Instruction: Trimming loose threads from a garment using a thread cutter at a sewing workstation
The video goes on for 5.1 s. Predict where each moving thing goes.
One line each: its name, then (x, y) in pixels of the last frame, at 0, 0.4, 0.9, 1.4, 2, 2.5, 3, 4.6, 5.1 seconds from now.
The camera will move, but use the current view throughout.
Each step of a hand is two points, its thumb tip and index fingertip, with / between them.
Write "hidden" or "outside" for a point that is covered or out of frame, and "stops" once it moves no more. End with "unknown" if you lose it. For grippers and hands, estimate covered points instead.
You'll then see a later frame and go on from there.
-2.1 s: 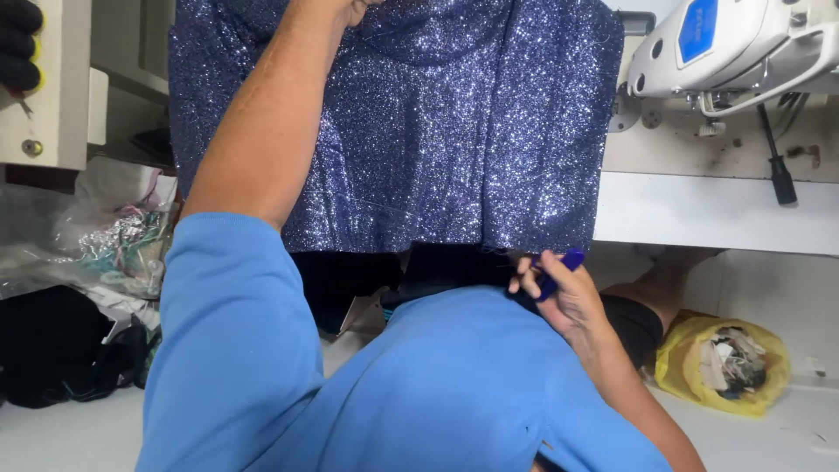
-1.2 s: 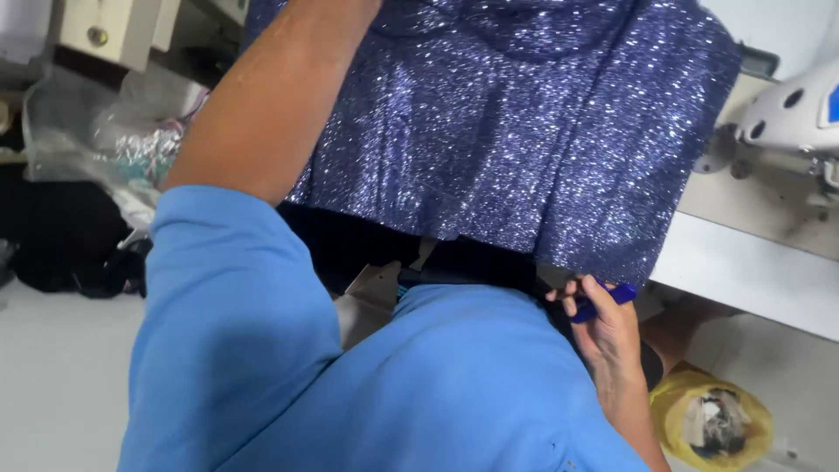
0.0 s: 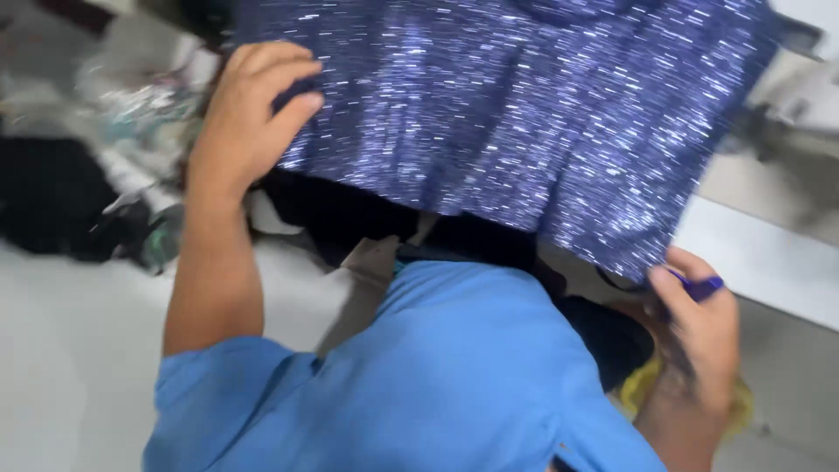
blue glitter corset with gray lining: (478, 105) (488, 96) (478, 102) (496, 90) (448, 56) (437, 54) (453, 50) (312, 2) (305, 65)
purple thread cutter: (697, 287) (710, 288) (693, 297) (711, 304) (591, 264) (636, 204) (645, 215) (591, 44) (556, 51)
left hand: (324, 103)/(328, 71) (374, 148)/(377, 83) (361, 147)/(365, 78) (486, 134)/(504, 102) (567, 58)/(580, 36) (578, 49)/(549, 47) (626, 111)/(615, 58) unknown
right hand: (658, 271)/(665, 253) (672, 269)/(674, 257) (658, 277)/(661, 266) (655, 290)/(659, 278) (558, 251)/(557, 218) (609, 204)/(608, 164) (622, 194)/(599, 169) outside/(574, 1) (516, 65)/(527, 62)

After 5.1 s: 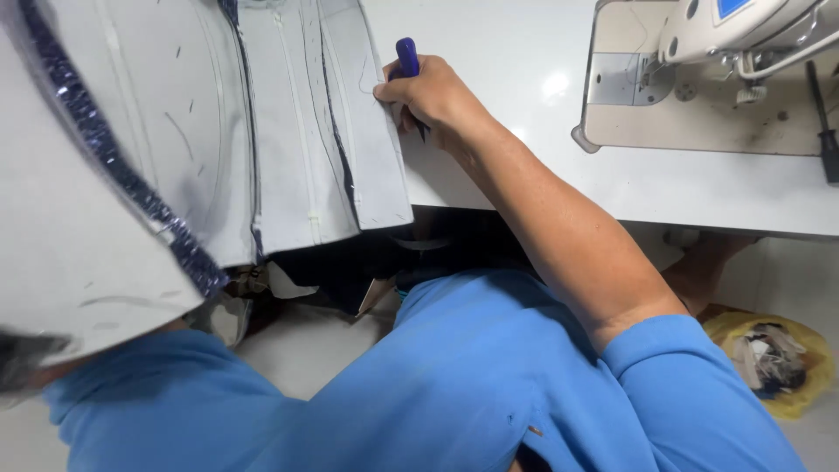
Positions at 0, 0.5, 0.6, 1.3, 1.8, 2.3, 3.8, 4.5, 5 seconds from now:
blue glitter corset with gray lining: (197, 138) (340, 129) (350, 130) (366, 138) (371, 156) (376, 155) (376, 155) (369, 152) (385, 157)
purple thread cutter: (410, 72) (605, 140) (608, 149) (606, 149) (591, 156) (586, 158) (466, 184) (514, 183) (599, 170)
right hand: (382, 92)/(391, 87) (556, 149)/(566, 135) (559, 153)/(565, 146) (557, 155)/(563, 147) (558, 157)/(563, 155) (559, 162)/(561, 161) (451, 168)/(466, 140) (493, 175)/(511, 131) (568, 171)/(561, 142)

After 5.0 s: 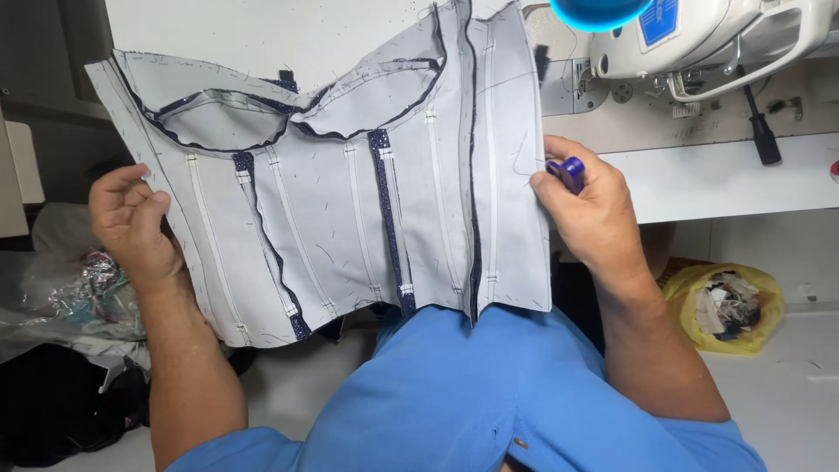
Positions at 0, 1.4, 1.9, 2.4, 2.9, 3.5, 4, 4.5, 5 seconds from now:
blue glitter corset with gray lining: (347, 184) (357, 179) (402, 194) (416, 178) (421, 173) (419, 175) stops
purple thread cutter: (569, 173) (547, 183) (546, 183) (572, 177) (582, 177) (585, 179) (583, 172) stops
left hand: (162, 195)/(141, 173) (476, 113)/(453, 88) (446, 106)/(432, 94) (442, 104)/(416, 95) (440, 105)/(414, 99) stops
right hand: (538, 178)/(527, 147) (529, 178)/(529, 136) (539, 167)/(533, 131) (547, 162)/(560, 115) (552, 162)/(571, 110) stops

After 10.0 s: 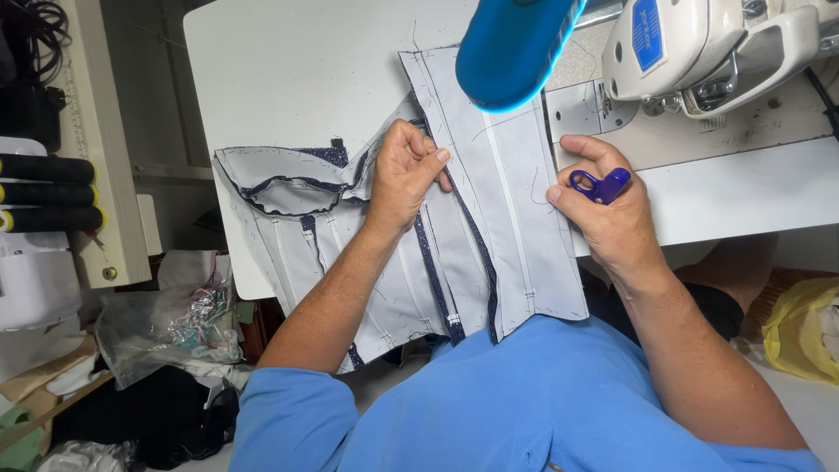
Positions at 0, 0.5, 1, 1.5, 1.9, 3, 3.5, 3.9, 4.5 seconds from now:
purple thread cutter: (603, 185) (603, 185) (603, 184) (602, 182) (600, 178) (598, 177) (596, 177) (597, 176) (605, 159)
left hand: (444, 148)/(421, 148) (444, 149)/(420, 148) (444, 148)/(420, 147) (444, 149)/(421, 148) (444, 148)/(421, 148) (444, 148)/(421, 149) (446, 147)/(423, 147) (449, 155)/(427, 144) (258, 241)/(234, 232)
right hand: (552, 192)/(565, 141) (554, 192)/(567, 142) (554, 191)/(567, 141) (554, 190)/(567, 140) (552, 187)/(564, 141) (551, 184)/(566, 140) (550, 187)/(557, 151) stops

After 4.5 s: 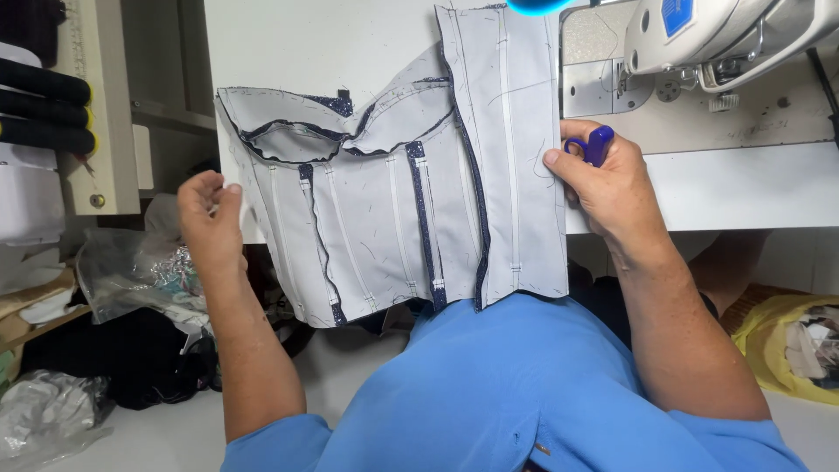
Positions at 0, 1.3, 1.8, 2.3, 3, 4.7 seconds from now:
blue glitter corset with gray lining: (393, 190) (377, 191) (376, 188) (376, 188) (375, 189) (398, 188)
purple thread cutter: (595, 144) (499, 124) (504, 152) (512, 150) (509, 154) (537, 102)
left hand: (238, 188)/(214, 175) (244, 186)/(227, 167) (247, 184)/(228, 168) (238, 186)/(220, 177) (234, 187)/(218, 181) outside
right hand: (544, 158)/(547, 135) (503, 129)/(490, 114) (484, 151)/(491, 118) (483, 157)/(510, 120) (481, 151)/(507, 139) (487, 116)/(500, 112)

